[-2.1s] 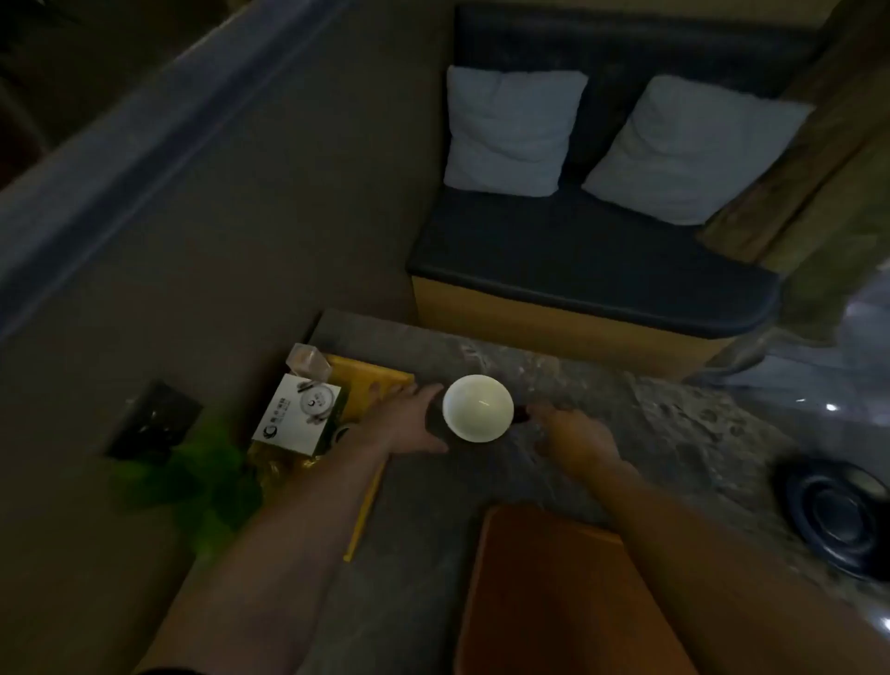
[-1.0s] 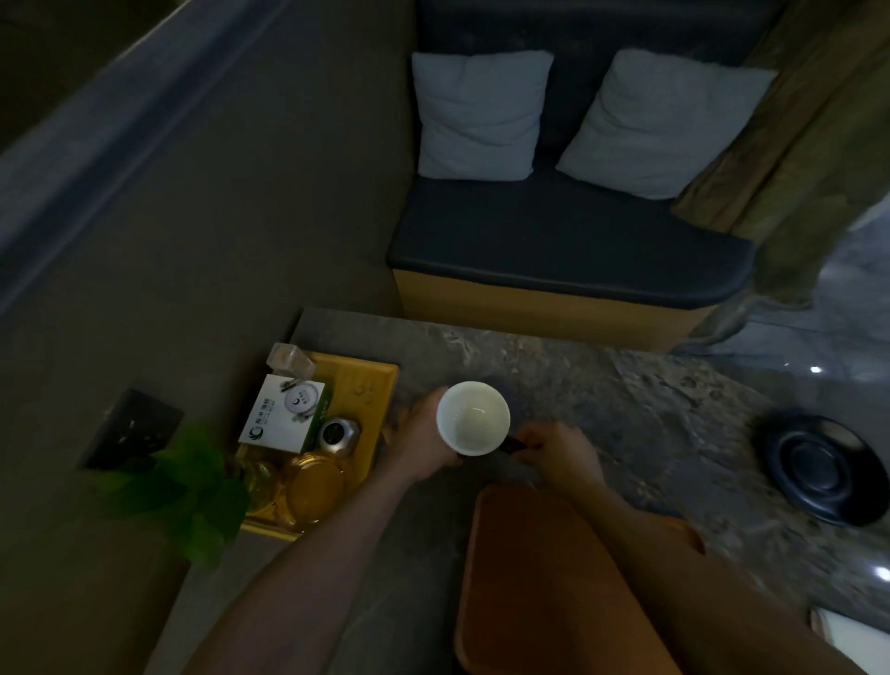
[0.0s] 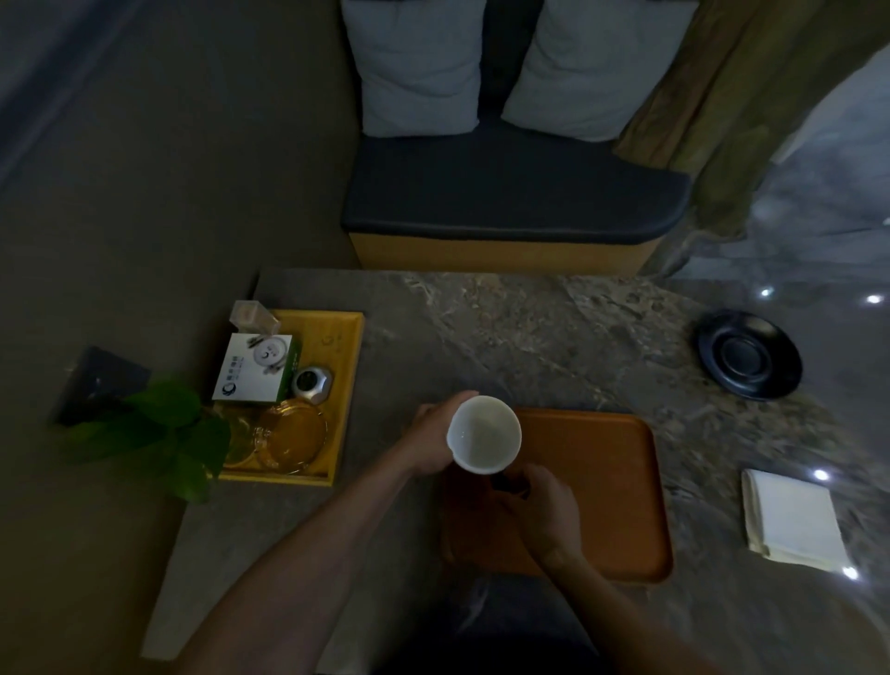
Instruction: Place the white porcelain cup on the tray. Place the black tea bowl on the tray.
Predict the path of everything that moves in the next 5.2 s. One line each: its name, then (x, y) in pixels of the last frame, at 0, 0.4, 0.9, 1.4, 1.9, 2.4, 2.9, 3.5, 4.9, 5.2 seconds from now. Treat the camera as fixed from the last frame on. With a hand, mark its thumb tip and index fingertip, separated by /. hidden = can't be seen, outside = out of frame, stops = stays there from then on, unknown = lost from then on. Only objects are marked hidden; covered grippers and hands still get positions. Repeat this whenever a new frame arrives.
shallow black tea bowl: (747, 355) (747, 355) (747, 355) (747, 355) (747, 355) (747, 355) (747, 355) (747, 357) (775, 383) (765, 411)
left hand: (473, 445)/(469, 388) (467, 437)/(453, 383) (462, 534)/(453, 519) (619, 590)/(602, 528) (709, 589)/(686, 537) (692, 491)/(670, 462) (690, 417)/(668, 391) (713, 393)/(691, 322) (768, 436)/(713, 343) (752, 472)/(696, 369)
right hand: (493, 496)/(497, 481) (489, 487)/(495, 470) (587, 515)/(590, 507) (831, 623)/(813, 582) outside (884, 542)/(865, 519) (853, 446)/(841, 420) (792, 406)/(798, 332) (817, 440)/(818, 349) (807, 477)/(810, 371)

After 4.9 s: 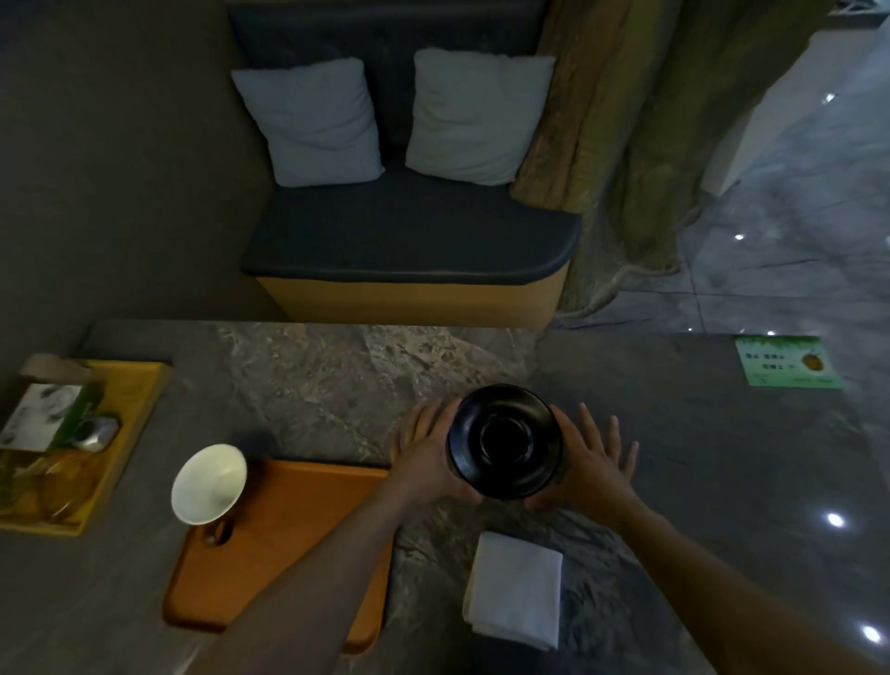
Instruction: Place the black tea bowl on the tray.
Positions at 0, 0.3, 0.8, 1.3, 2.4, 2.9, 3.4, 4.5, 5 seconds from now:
shallow black tea bowl: (505, 441) (471, 472) (370, 532) (329, 555) (326, 551) (328, 549) (331, 535) stops
left hand: (485, 498)/(457, 398) (443, 538)/(416, 426) (344, 602)/(330, 480) (299, 618)/(289, 503) (299, 615)/(279, 512) (296, 608)/(282, 520) (300, 589)/(278, 508) (298, 584)/(292, 530) (392, 615)/(390, 592)
right hand: (521, 504)/(554, 406) (484, 546)/(522, 431) (375, 603)/(430, 485) (334, 620)/(384, 511) (325, 625)/(385, 531) (330, 613)/(387, 544) (341, 596)/(389, 534) (382, 600)/(401, 560) (542, 642)/(549, 604)

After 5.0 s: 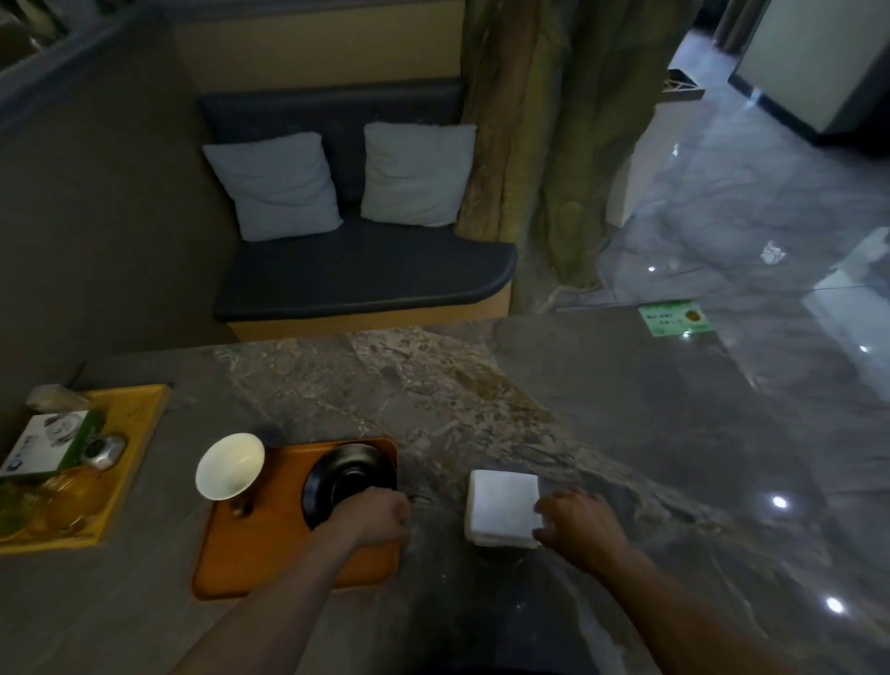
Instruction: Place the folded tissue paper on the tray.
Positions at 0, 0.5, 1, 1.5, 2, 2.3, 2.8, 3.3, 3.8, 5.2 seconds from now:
folded white tissue paper: (503, 507) (503, 507) (504, 511) (505, 526) (496, 519) (475, 520) (367, 541) (265, 556) (239, 573) (241, 549)
left hand: (411, 533)/(406, 522) (475, 512)/(466, 480) (486, 502)/(481, 466) (476, 514)/(475, 493) (465, 516)/(460, 500) (437, 513)/(432, 492) (329, 529)/(320, 505) (232, 545)/(223, 521) (208, 568)/(208, 537) (213, 588)/(228, 534)
right hand: (532, 527)/(533, 505) (542, 524)/(538, 468) (530, 525)/(525, 465) (532, 526)/(526, 495) (521, 507)/(524, 485) (499, 502)/(506, 480) (394, 522)/(405, 491) (288, 543)/(301, 511) (260, 560)/(268, 530) (243, 590)/(263, 521)

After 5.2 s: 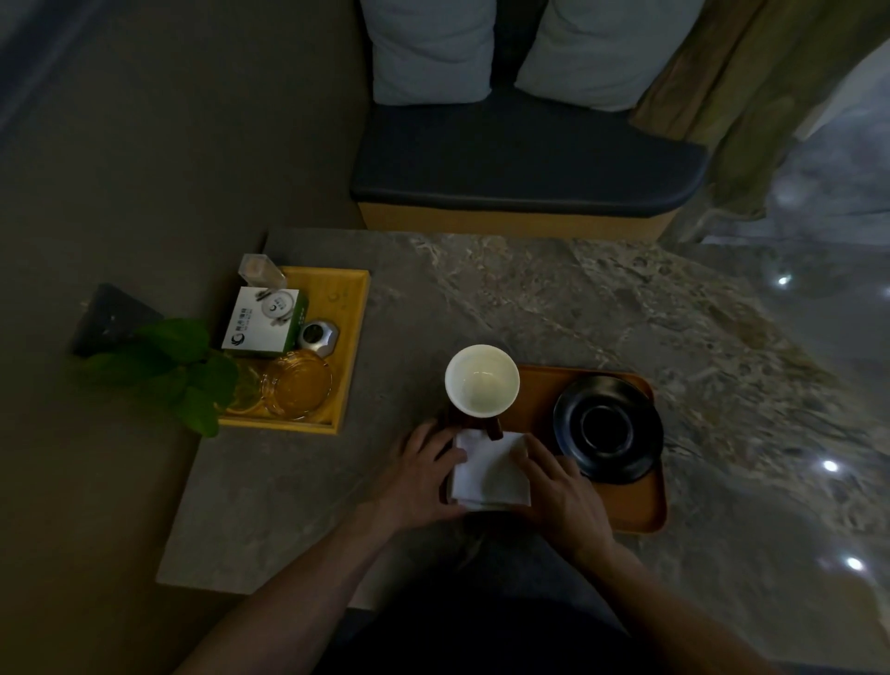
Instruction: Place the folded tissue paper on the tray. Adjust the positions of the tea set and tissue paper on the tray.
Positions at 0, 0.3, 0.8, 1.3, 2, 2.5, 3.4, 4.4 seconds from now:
left hand: (472, 504)/(466, 449) (470, 503)/(466, 449) (467, 505)/(465, 451) (443, 412)/(442, 360) (472, 419)/(468, 346) (469, 423)/(468, 342) (478, 434)/(468, 351) (486, 431)/(477, 352)
right hand: (506, 512)/(514, 444) (503, 511)/(507, 438) (506, 512)/(508, 448) (490, 441)/(516, 381) (491, 420)/(507, 350) (511, 422)/(525, 374) (544, 396)/(537, 385) (551, 398)/(546, 383)

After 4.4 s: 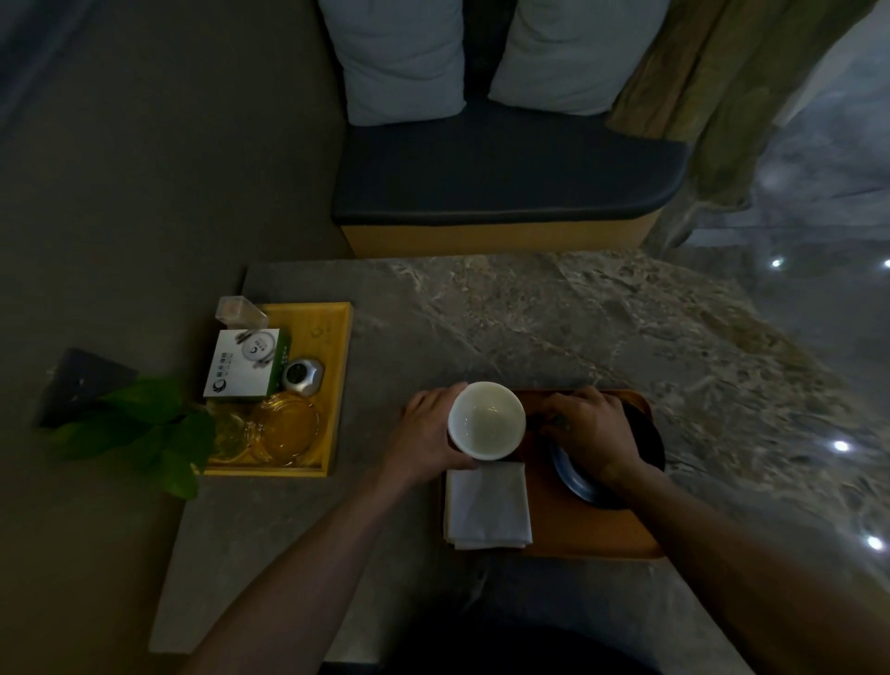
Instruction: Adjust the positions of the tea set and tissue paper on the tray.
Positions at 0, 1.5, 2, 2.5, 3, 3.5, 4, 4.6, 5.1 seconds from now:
shallow black tea bowl: (623, 450) (623, 450) (623, 450) (618, 450) (617, 454) (606, 477) stops
left hand: (480, 464)/(465, 381) (504, 508)/(470, 468) (586, 510)/(555, 446) (593, 504)/(552, 428) (591, 503)/(552, 435) (578, 526)/(543, 455) stops
right hand: (545, 424)/(539, 408) (609, 491)/(620, 438) (666, 507)/(677, 432) (642, 498)/(657, 413) (642, 503)/(657, 417) (631, 530)/(655, 441) (631, 528)/(639, 443) stops

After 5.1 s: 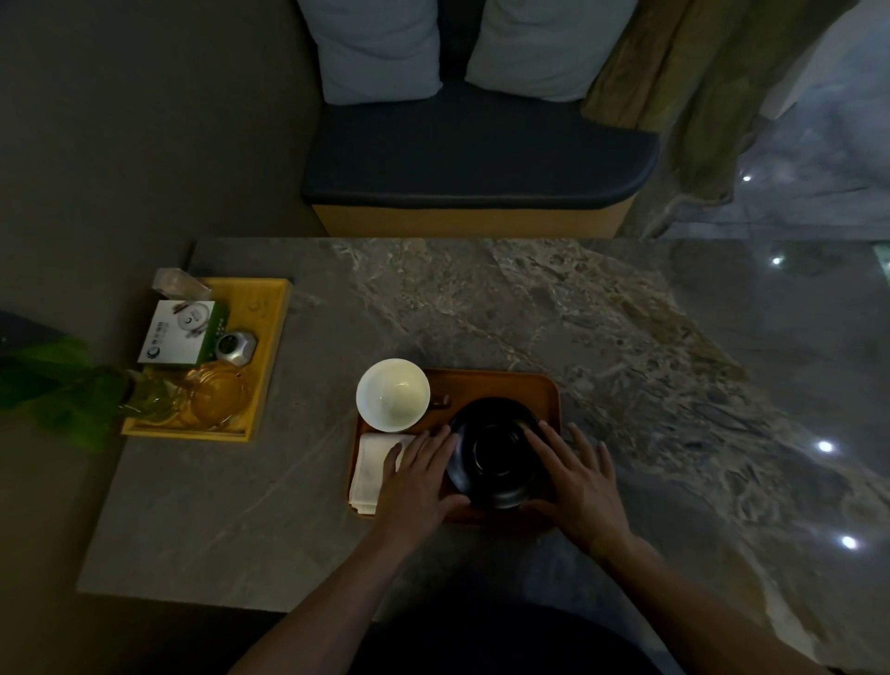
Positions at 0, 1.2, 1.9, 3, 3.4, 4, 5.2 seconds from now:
left hand: (469, 492)/(453, 429) (452, 491)/(444, 441) (350, 507)/(358, 454) (365, 504)/(375, 448) stops
right hand: (520, 502)/(532, 428) (512, 501)/(525, 440) (414, 521)/(425, 466) (414, 504)/(414, 437) stops

